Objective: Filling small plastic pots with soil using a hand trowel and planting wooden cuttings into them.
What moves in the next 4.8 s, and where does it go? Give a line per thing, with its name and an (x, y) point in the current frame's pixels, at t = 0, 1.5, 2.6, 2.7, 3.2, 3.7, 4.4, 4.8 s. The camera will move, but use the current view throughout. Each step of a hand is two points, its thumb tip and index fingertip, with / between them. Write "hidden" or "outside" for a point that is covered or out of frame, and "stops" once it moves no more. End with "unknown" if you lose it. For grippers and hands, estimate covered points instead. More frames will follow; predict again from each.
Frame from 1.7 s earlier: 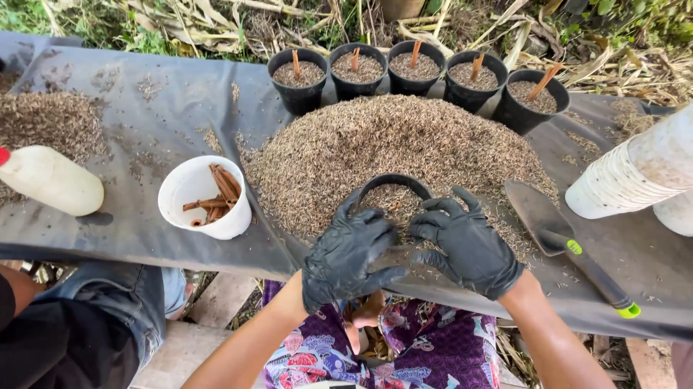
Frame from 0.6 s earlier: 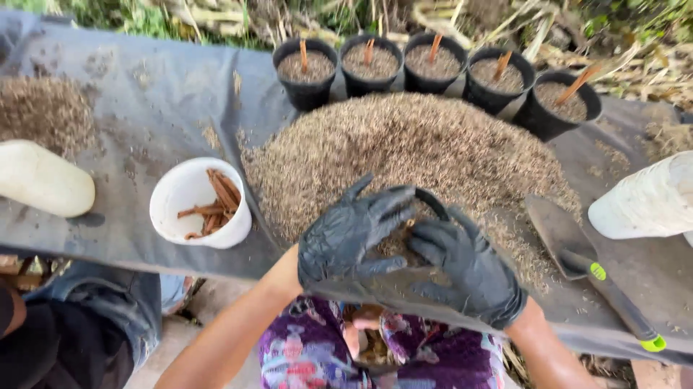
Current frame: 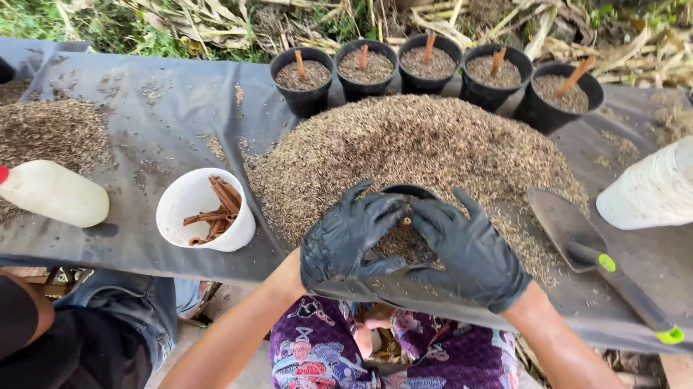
left hand: (407, 271)/(402, 217) (406, 272)/(396, 242) (395, 263)/(388, 229) (391, 265)/(381, 237) (389, 276)/(378, 249) (380, 268)/(377, 241) (374, 260)/(344, 227) (371, 258)/(361, 232)
right hand: (405, 286)/(414, 229) (405, 277)/(421, 245) (405, 280)/(415, 230) (406, 280)/(414, 236) (407, 276)/(421, 247) (437, 278)/(444, 243) (480, 267)/(479, 251) (442, 281)/(460, 243)

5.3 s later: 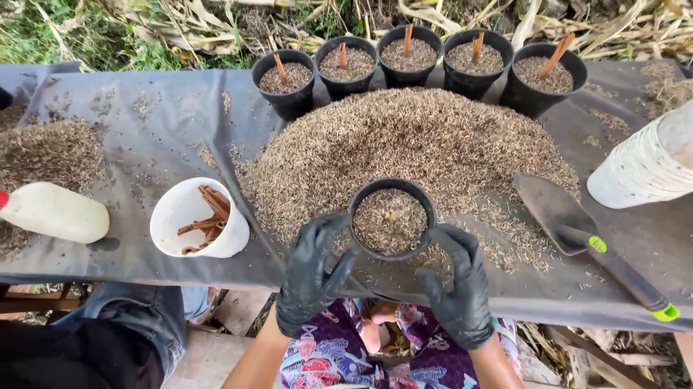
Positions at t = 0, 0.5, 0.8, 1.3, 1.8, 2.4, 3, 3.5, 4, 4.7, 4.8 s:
black plastic pot with soil and a cutting: (391, 219) (390, 216) (374, 203) (379, 213) (390, 211) (384, 208) stops
left hand: (361, 259)/(339, 220) (371, 251)/(346, 215) (350, 250)/(325, 230) (370, 254)/(356, 231) (383, 253)/(366, 237) (381, 255)/(361, 228) (378, 251)/(361, 226) (409, 265)/(399, 234) (394, 262)/(382, 242) (385, 254)/(383, 237) (385, 260)/(384, 243)
right hand: (423, 257)/(442, 228) (435, 245)/(453, 218) (451, 246)/(462, 220) (424, 200)/(430, 165) (440, 181)/(432, 168) (408, 248)/(410, 218) (399, 274)/(396, 243) (405, 262)/(409, 226) (398, 267)/(398, 224) (405, 262)/(423, 240) (405, 261)/(425, 239)

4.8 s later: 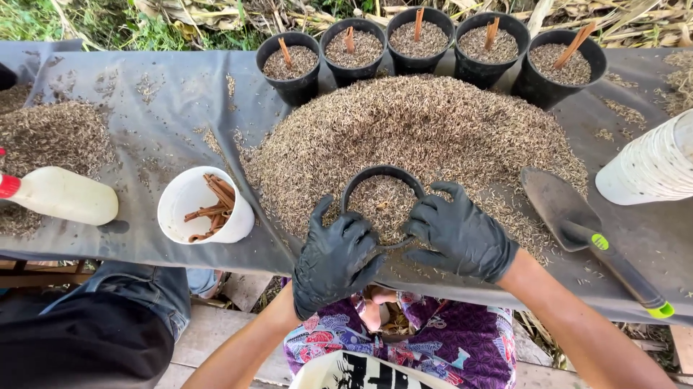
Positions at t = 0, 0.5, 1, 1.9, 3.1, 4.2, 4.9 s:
black plastic pot with soil and a cutting: (382, 206) (380, 208) (380, 210) (378, 218) (205, 84) (238, 112) (238, 112)
left hand: (384, 259)/(383, 242) (386, 254)/(379, 240) (384, 255)/(378, 244) (360, 252)/(324, 221) (158, 71)/(166, 60) (203, 96)/(187, 88) (357, 244)/(357, 247)
right hand: (403, 259)/(424, 238) (393, 258)/(410, 232) (404, 252)/(400, 225) (410, 239)/(413, 222) (420, 247)/(424, 225) (420, 240)/(421, 225) (583, 239)/(584, 238)

